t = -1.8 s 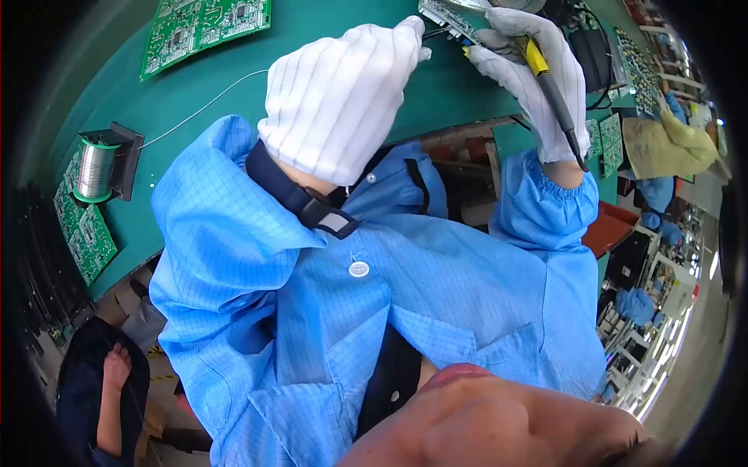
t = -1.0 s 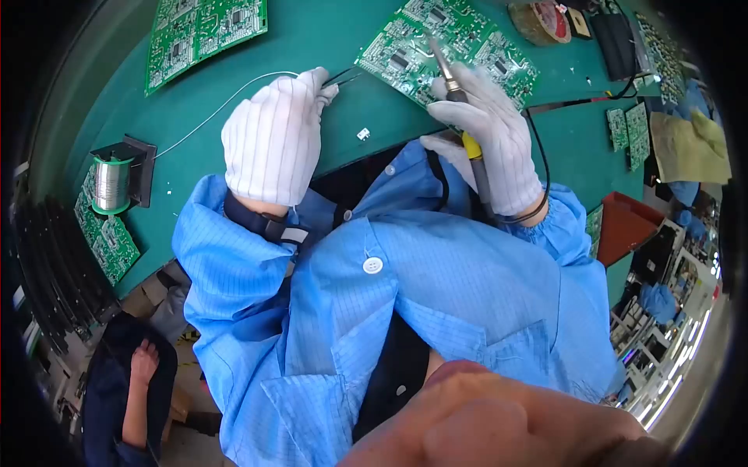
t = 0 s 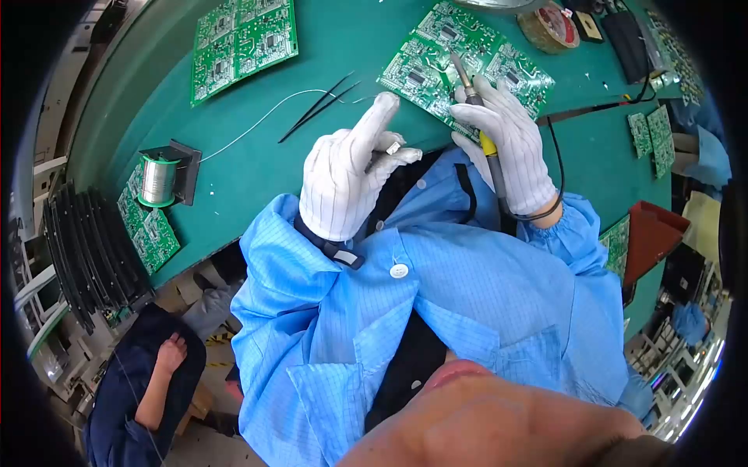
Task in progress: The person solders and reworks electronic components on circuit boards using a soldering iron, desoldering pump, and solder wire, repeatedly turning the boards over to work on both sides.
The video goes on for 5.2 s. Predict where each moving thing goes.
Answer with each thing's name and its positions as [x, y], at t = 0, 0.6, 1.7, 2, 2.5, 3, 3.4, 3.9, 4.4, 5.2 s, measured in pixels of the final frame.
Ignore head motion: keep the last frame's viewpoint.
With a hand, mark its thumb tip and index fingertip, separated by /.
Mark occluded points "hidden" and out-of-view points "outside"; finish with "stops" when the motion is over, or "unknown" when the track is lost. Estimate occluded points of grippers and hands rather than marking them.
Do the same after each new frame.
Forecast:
yellow-grip soldering iron: [483, 131] [481, 133] [486, 151] [488, 149] [492, 145] [563, 146] [609, 141] [621, 159] [626, 158] [639, 156]
green circuit board panel: [465, 72] [466, 68] [488, 84] [488, 84] [488, 84] [482, 85] [485, 77] [482, 93] [551, 197] [576, 159]
small white connector: [394, 148] [397, 157] [660, 340] [673, 355] hidden hidden hidden hidden hidden hidden
left hand: [397, 154]/[387, 98] [412, 168]/[393, 97] [581, 315]/[580, 296] [649, 367]/[652, 348] [525, 242]/[524, 199] [347, 101]/[330, 86] [367, 59]/[351, 56] [388, 65]/[385, 69] [524, 209]/[538, 188] [383, 196]/[374, 187]
right hand: [465, 137]/[460, 108] [465, 135]/[458, 108] [476, 163]/[482, 135] [474, 159]/[474, 133] [477, 151]/[486, 124] [526, 132]/[546, 113] [587, 119]/[585, 97] [598, 133]/[602, 108] unknown

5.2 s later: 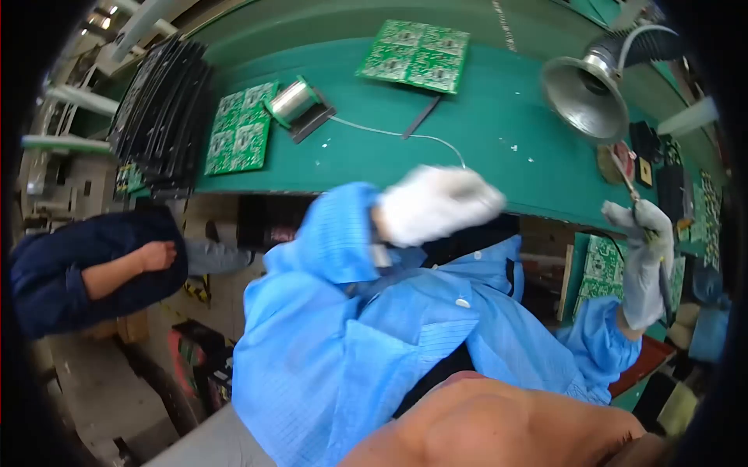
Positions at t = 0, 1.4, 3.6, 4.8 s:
yellow-grip soldering iron: [645, 222] hidden [663, 169] [663, 169]
green circuit board panel: [415, 56] outside [643, 264] [645, 384]
left hand: [490, 203]/[476, 203] [366, 2]/[380, 2] [618, 287]/[634, 272] [543, 206]/[566, 161]
right hand: [666, 244]/[635, 204] [676, 156]/[652, 135] unknown

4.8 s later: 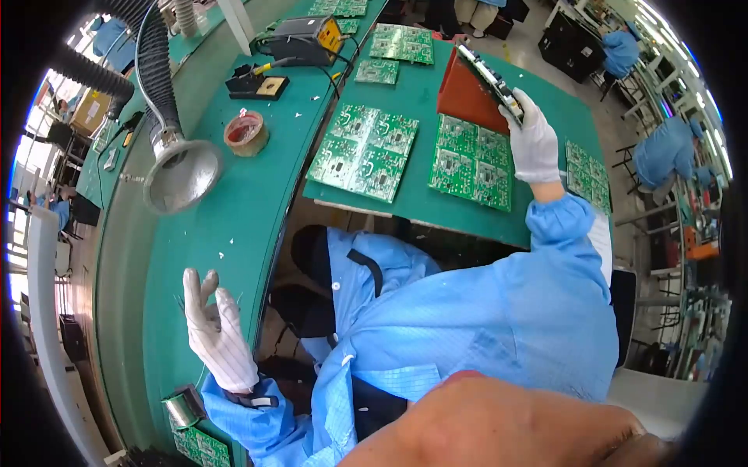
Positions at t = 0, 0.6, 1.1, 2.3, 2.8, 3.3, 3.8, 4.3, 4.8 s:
yellow-grip soldering iron: [264, 68] [264, 68] [264, 68] [264, 68] [264, 68] [269, 64] [215, 177] [195, 241] [218, 184]
green circuit board panel: [489, 84] [250, 162] [207, 259] [234, 258] [235, 241] stops
strand of solder wire: [199, 368] [199, 368] [222, 393] [210, 361] [205, 347] [198, 357] [192, 366] [194, 345] [193, 337]
left hand: [219, 294]/[186, 269] [239, 303]/[231, 303] [222, 369]/[216, 365] [195, 301]/[200, 303] [196, 275]/[202, 280] [159, 270]/[172, 272] [181, 285]/[187, 288] [189, 287]/[195, 289] [192, 287]/[196, 290]
right hand: [504, 107]/[521, 87] [245, 154]/[242, 131] [194, 256]/[195, 254] [248, 224]/[282, 219] [225, 171]/[234, 179] [278, 54]/[259, 62] [228, 175]/[218, 155] [195, 258]/[190, 256] [216, 177]/[224, 185]

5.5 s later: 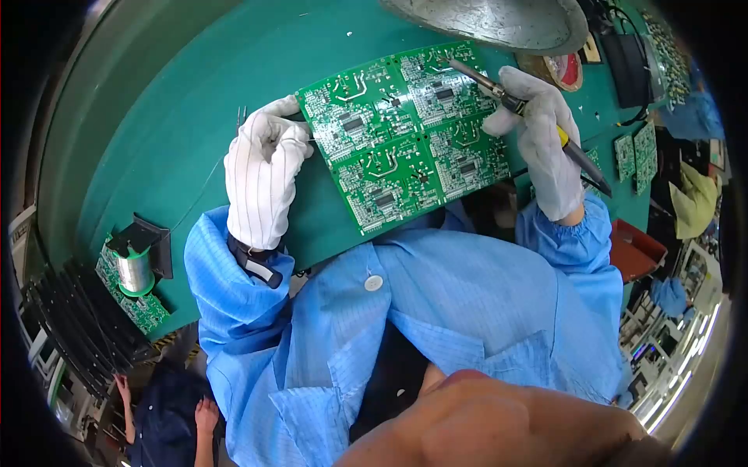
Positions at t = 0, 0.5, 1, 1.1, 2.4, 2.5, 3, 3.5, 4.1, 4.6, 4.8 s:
yellow-grip soldering iron: [543, 123] [546, 130] [540, 135] [519, 148] [527, 185] [515, 192] [505, 191] [518, 190] [532, 220] [516, 250] [469, 208]
green circuit board panel: [403, 137] [407, 132] [400, 134] [372, 138] [402, 172] [400, 173] [398, 174] [400, 175] [405, 183] [408, 164] [401, 156]
strand of solder wire: [210, 175] [206, 177] [206, 172] [208, 172] [232, 181] [237, 188] [245, 196] [241, 199] [246, 222] [233, 184] [234, 178]
left hand: [297, 131]/[298, 137] [300, 118]/[301, 114] [288, 125]/[293, 115] [274, 123]/[274, 117] [308, 212]/[314, 211] [322, 215]/[327, 212] [322, 218]/[339, 211] [331, 227]/[350, 211] [344, 236]/[380, 229] [328, 160]/[350, 142] [338, 148]/[295, 126]
right hand: [536, 98]/[500, 78] [549, 104]/[504, 81] [546, 108]/[497, 87] [519, 122]/[466, 106] [500, 182]/[508, 164] [494, 183]/[496, 172] [486, 182]/[484, 175] [499, 177]/[498, 175] [501, 208]/[518, 203] [460, 238]/[478, 211] [427, 207]/[431, 175]

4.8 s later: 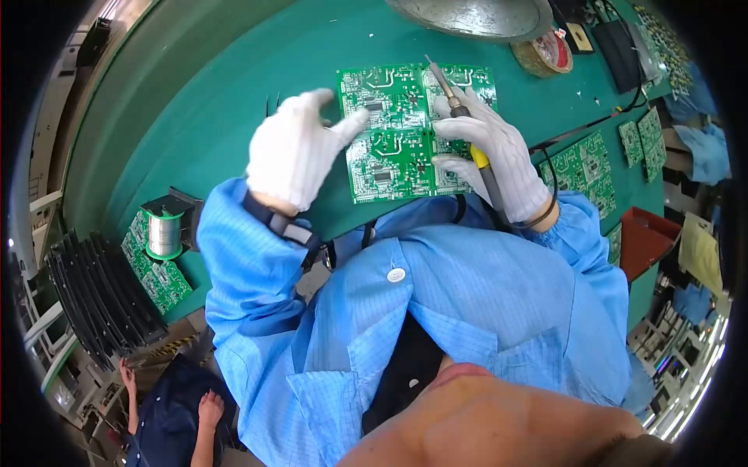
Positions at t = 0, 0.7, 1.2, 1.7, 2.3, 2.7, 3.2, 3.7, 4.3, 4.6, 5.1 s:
yellow-grip soldering iron: [472, 142] [494, 163] [600, 133] [541, 165] [534, 132] [477, 148] [487, 146] [479, 153] [478, 154] [479, 153] [552, 157]
blue desoldering pump: hidden hidden [130, 30] [396, 199] [366, 193] [371, 210] [190, 129] [252, 153] [262, 151] [268, 146] [138, 175]
right hand: [441, 165]/[441, 127] [454, 171]/[462, 153] [592, 104]/[554, 79] [503, 177]/[503, 146] [543, 164]/[503, 137] [497, 158]/[433, 148] [440, 132]/[428, 116] [432, 138]/[426, 122] [432, 138]/[424, 123] [432, 138]/[425, 121] [512, 132]/[505, 95]

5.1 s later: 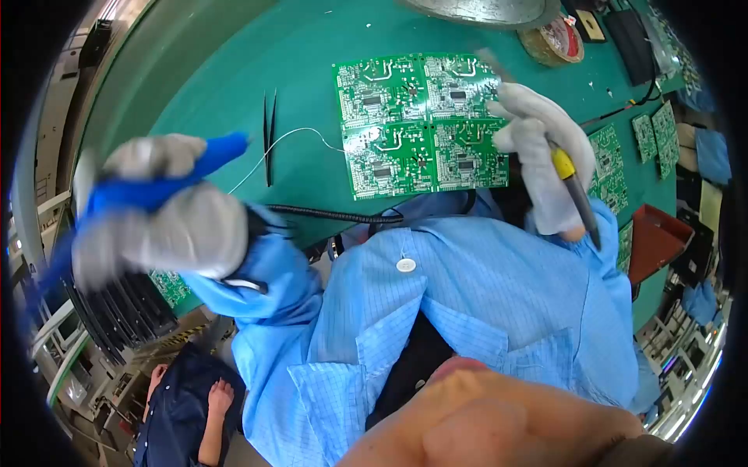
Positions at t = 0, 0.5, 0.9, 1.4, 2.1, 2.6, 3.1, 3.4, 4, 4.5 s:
yellow-grip soldering iron: [559, 158] [541, 124] [561, 154] [475, 130] [419, 108] [420, 105] [418, 105] [418, 106] [415, 106] [491, 151]
black tweezers: [269, 138] [269, 138] [269, 138] [266, 113] [309, 95] hidden hidden hidden [288, 90] [262, 113]
green circuit board panel: [423, 121] [422, 121] [418, 92] [398, 94] [396, 91] [396, 89] [396, 88] [396, 88] [393, 91] [404, 94]
blue desoldering pump: [129, 193] [211, 107] stops
left hand: [87, 242]/[114, 129] [354, 108]/[322, 74] [385, 195]/[358, 118] [269, 107]/[256, 109] [314, 110]/[312, 99] [325, 117]/[335, 100] [336, 117]/[340, 107] [339, 115]/[337, 109] [286, 106]/[285, 86] [337, 116]/[360, 79]
right hand: [516, 129]/[507, 88] [499, 116]/[512, 92] [515, 154]/[539, 128] [434, 133]/[431, 105] [394, 114]/[376, 93] [395, 111]/[380, 93] [392, 110]/[377, 93] [393, 111]/[376, 93] [390, 112]/[371, 95] [461, 179]/[461, 129]

